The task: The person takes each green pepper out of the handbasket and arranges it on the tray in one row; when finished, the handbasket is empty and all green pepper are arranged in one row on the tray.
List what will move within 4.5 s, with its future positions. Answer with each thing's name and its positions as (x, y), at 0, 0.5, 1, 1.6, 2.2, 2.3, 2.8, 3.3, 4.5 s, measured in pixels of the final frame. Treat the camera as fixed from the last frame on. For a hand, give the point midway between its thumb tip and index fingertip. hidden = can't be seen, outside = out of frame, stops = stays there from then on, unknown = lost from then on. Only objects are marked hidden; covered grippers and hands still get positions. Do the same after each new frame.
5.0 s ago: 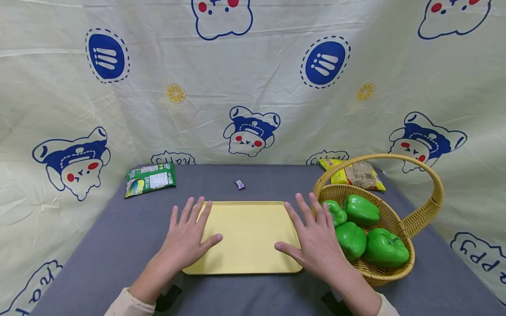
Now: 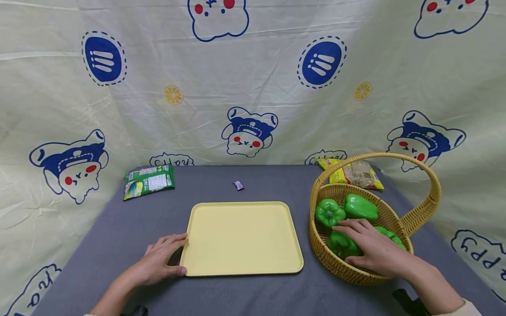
green bell pepper: (344, 244) (343, 245) (343, 245) (343, 244) (343, 243) (343, 242) (344, 236) (343, 232) (302, 235)
right hand: (345, 242) (345, 244) (346, 244) (345, 242) (347, 239) (348, 238) (350, 231) (351, 227) (313, 231)

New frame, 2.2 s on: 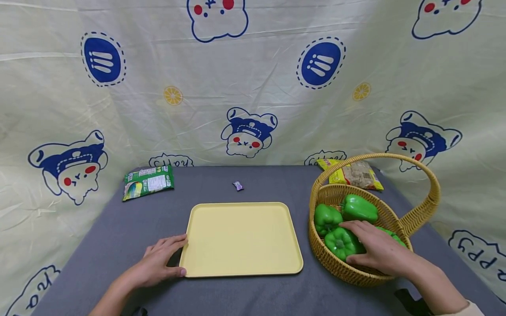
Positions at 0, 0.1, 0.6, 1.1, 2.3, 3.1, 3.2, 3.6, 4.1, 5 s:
green bell pepper: (342, 243) (342, 242) (343, 237) (342, 232) (301, 236) (271, 239) (267, 239) (256, 240) (244, 244) (226, 249)
right hand: (347, 239) (347, 238) (350, 232) (351, 227) (312, 232) (281, 234) (278, 235) (266, 236) (254, 240) (237, 244)

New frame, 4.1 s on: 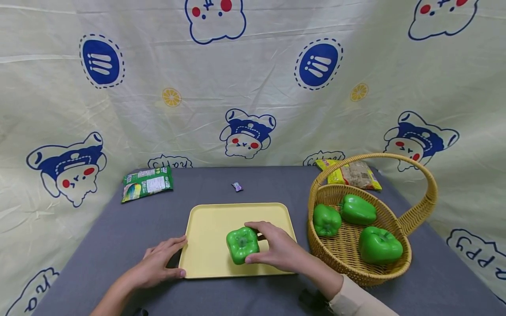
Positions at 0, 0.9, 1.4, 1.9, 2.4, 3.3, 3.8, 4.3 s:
green bell pepper: (243, 245) (225, 250) (215, 250) (207, 250) (200, 249) (196, 246) stops
right hand: (253, 240) (236, 245) (227, 244) (219, 243) (212, 242) (209, 239) (213, 240) (225, 236)

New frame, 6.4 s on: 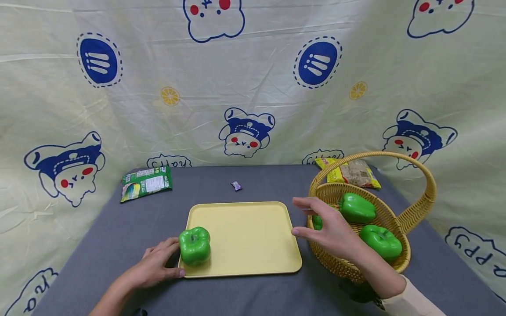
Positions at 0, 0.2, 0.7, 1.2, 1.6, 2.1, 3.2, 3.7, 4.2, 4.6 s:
right hand: (301, 214) (309, 213) (326, 213) (334, 209) (339, 202) (334, 204) (326, 214) stops

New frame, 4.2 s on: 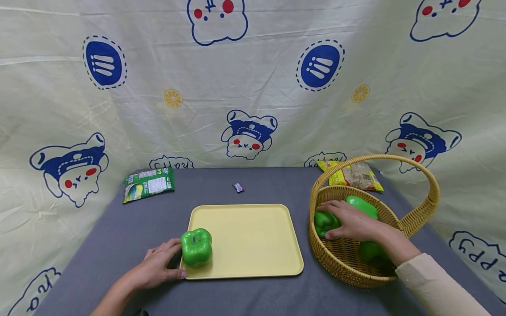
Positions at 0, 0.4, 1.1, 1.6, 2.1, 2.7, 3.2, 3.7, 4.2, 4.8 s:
green bell pepper: (327, 223) (327, 223) (329, 225) (328, 226) (328, 226) (328, 226) (329, 224) (331, 217) (334, 211) (337, 215)
right hand: (328, 220) (329, 220) (332, 219) (330, 220) (331, 223) (330, 223) (331, 220) (334, 213) (337, 208) (341, 211)

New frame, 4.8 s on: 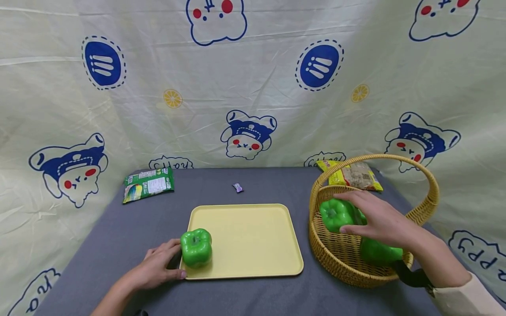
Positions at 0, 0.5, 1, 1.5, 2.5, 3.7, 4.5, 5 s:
green bell pepper: (337, 215) (331, 225) (320, 236) (302, 245) (282, 247) (263, 240) (251, 237) (242, 240)
right hand: (341, 211) (337, 220) (328, 233) (311, 242) (293, 243) (273, 235) (262, 231) (255, 233)

